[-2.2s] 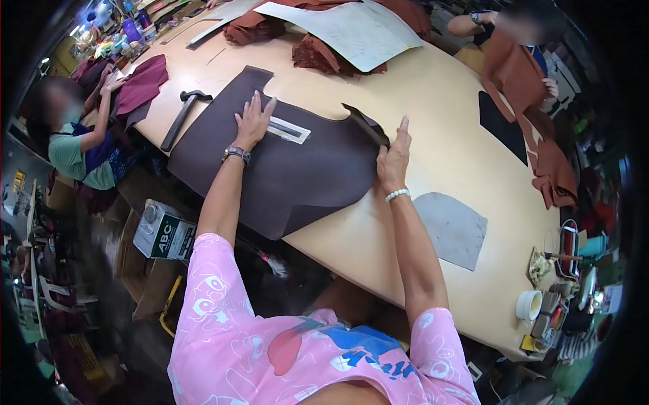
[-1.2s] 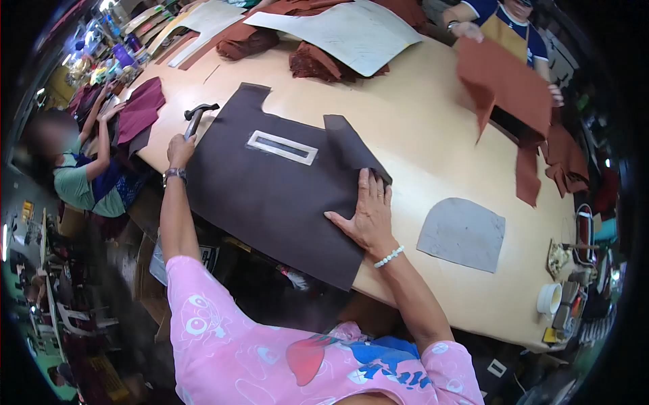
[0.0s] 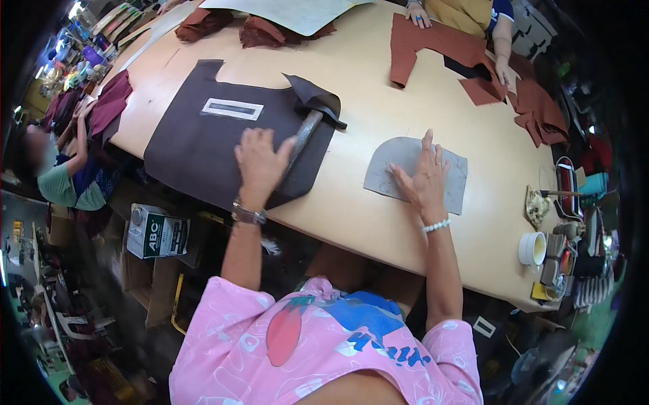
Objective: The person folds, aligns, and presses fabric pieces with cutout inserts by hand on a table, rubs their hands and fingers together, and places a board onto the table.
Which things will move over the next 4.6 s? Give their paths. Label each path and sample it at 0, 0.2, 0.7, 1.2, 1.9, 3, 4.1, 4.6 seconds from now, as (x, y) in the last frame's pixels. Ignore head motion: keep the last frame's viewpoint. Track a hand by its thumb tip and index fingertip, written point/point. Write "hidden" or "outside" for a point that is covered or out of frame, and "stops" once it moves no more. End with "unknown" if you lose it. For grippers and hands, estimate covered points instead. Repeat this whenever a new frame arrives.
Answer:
gray sheet with rounded edge: (414, 174) (414, 174) (414, 174) (414, 174) (426, 178) (222, 246) (225, 260) (198, 205)
left hand: (288, 141)/(268, 127) (222, 114)/(201, 107) (204, 107)/(190, 102) (238, 106)/(225, 90) (391, 181)/(383, 167) (220, 294)/(221, 278) (219, 269)/(229, 257) (203, 220)/(201, 211)
right hand: (393, 166)/(428, 132) (343, 174)/(370, 134) (297, 126)/(335, 88) (401, 153)/(436, 131) (451, 236)/(483, 226) (296, 283)/(316, 229) (245, 292)/(225, 264) (318, 229)/(336, 199)

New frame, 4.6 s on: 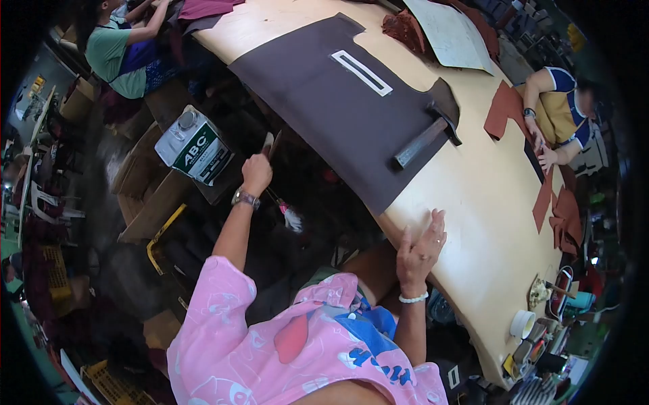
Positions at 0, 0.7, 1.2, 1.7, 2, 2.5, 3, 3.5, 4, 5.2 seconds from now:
gray sheet with rounded edge: (268, 145) (271, 131) (272, 131) (282, 139) (288, 144) stops
white cup of glue: (522, 324) (522, 324) (522, 324) (522, 324) (522, 324) (522, 324) (522, 324) (525, 326) (541, 306) (537, 303)
glue-crusted lid with brush: (538, 293) (538, 293) (538, 293) (538, 293) (538, 293) (538, 293) (538, 293) (556, 303) (558, 312) (549, 305)
left hand: (265, 162)/(265, 152) (288, 141)/(294, 131) (287, 139)/(286, 133) (283, 135)/(284, 128) (289, 154)/(260, 138) (498, 345)/(508, 317) (516, 305)/(523, 278) (514, 333)/(532, 309) (532, 316)/(545, 295) (511, 282)/(502, 253)
right hand: (407, 228)/(438, 210) (390, 222)/(427, 200) (391, 223)/(426, 201) (393, 226)/(431, 205) (442, 252)/(473, 237) (480, 321)/(502, 319) (543, 294)/(561, 300) (563, 306)/(575, 313) (564, 313)/(577, 321) (496, 270)/(522, 255)

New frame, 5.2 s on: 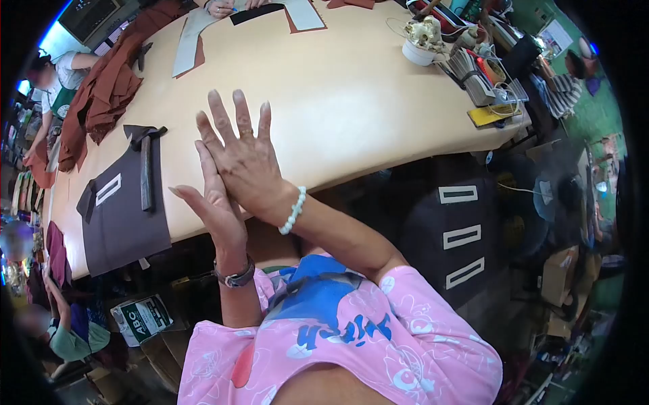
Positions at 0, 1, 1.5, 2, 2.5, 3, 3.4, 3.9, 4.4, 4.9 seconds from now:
left hand: (165, 187)/(206, 143) (152, 147)/(207, 110) (165, 150)/(220, 123) (158, 178)/(204, 147) (153, 188)/(199, 150) (162, 192)/(207, 143) (133, 299)/(136, 253) (161, 265)/(182, 238) (153, 300)/(152, 276) (148, 169)/(188, 132)
right hand: (211, 163)/(199, 122) (229, 166)/(212, 127) (239, 190)/(208, 161) (229, 214)/(206, 183) (231, 220)/(204, 190) (199, 206)/(209, 154) (181, 282)/(173, 283) (194, 276)/(195, 270) (169, 297)/(170, 285) (189, 209)/(197, 158)

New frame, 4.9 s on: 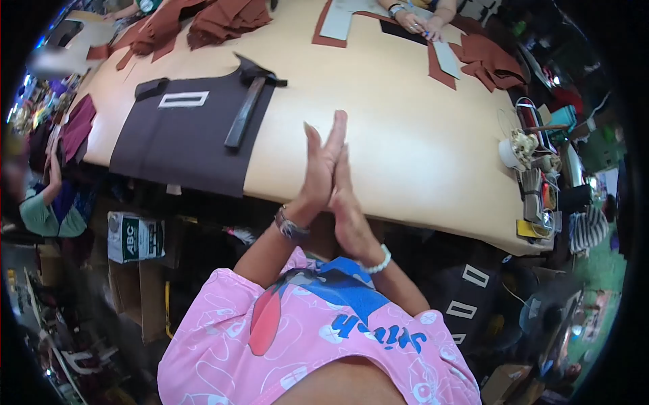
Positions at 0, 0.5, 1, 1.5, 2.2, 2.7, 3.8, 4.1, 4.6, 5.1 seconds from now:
left hand: (307, 127)/(340, 114) (381, 126)/(405, 129) (462, 190)/(469, 208) (469, 191)/(467, 213) (470, 184)/(458, 188) (465, 174)/(478, 200) (393, 133)/(419, 131) (318, 100)/(350, 103) (345, 112)/(386, 113) (361, 120)/(399, 123)
right hand: (336, 193)/(348, 147) (380, 184)/(405, 157) (443, 237)/(457, 223) (446, 245)/(452, 225) (440, 225)/(456, 207) (458, 228)/(447, 223) (382, 158)/(412, 133) (306, 200)/(338, 147) (344, 158)/(375, 125) (374, 129)/(405, 114)

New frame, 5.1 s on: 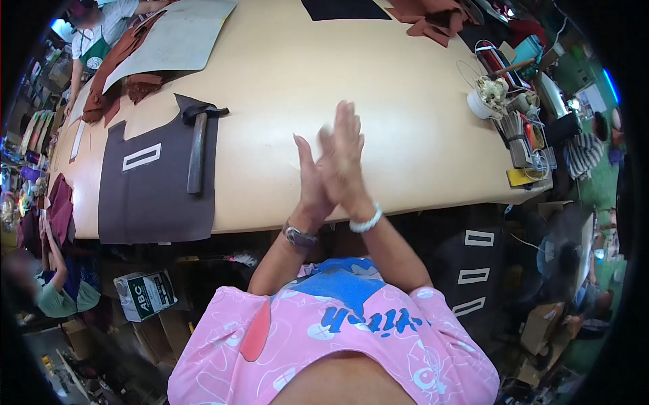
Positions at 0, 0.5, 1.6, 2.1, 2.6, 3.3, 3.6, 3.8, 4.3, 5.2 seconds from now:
left hand: (294, 136)/(343, 119) (330, 145)/(378, 137) (321, 125)/(339, 126) (343, 133)/(349, 130) (361, 143)/(398, 147) (417, 197)/(435, 204) (422, 217)/(438, 237) (411, 216)/(420, 210) (410, 218)/(420, 225) (372, 200)/(376, 176)
right hand: (313, 138)/(345, 107) (375, 146)/(398, 127) (345, 200)/(345, 160) (340, 196)/(359, 155) (364, 231)/(373, 193) (417, 222)/(439, 201) (438, 221)/(453, 216) (399, 247)/(419, 213) (393, 258)/(403, 221) (395, 228)/(396, 230)

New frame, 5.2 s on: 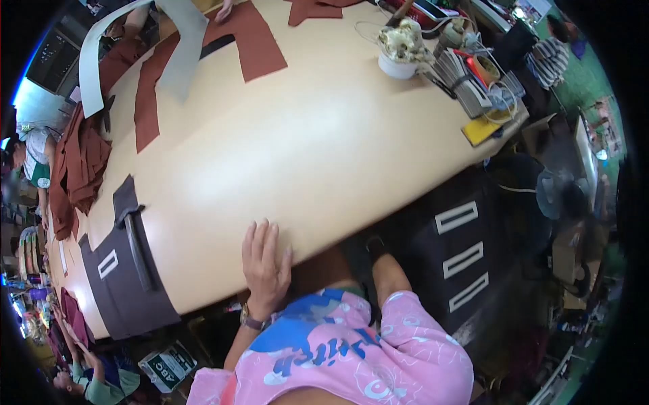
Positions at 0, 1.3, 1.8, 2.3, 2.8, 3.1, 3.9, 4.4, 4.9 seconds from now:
large black board: hidden hidden hidden (382, 292) (377, 256) (392, 280) outside (189, 326) (268, 145)
left hand: (283, 250)/(273, 227) (292, 246)/(266, 221) (298, 241)/(267, 220) (300, 255)/(271, 228) (363, 292)/(370, 278) (386, 298)/(397, 268) unknown
right hand: (365, 231)/(368, 232) (384, 251)/(388, 252) (386, 254)/(391, 256) (388, 266)/(393, 265) (382, 290)/(392, 281) (397, 317)/(410, 301) unknown

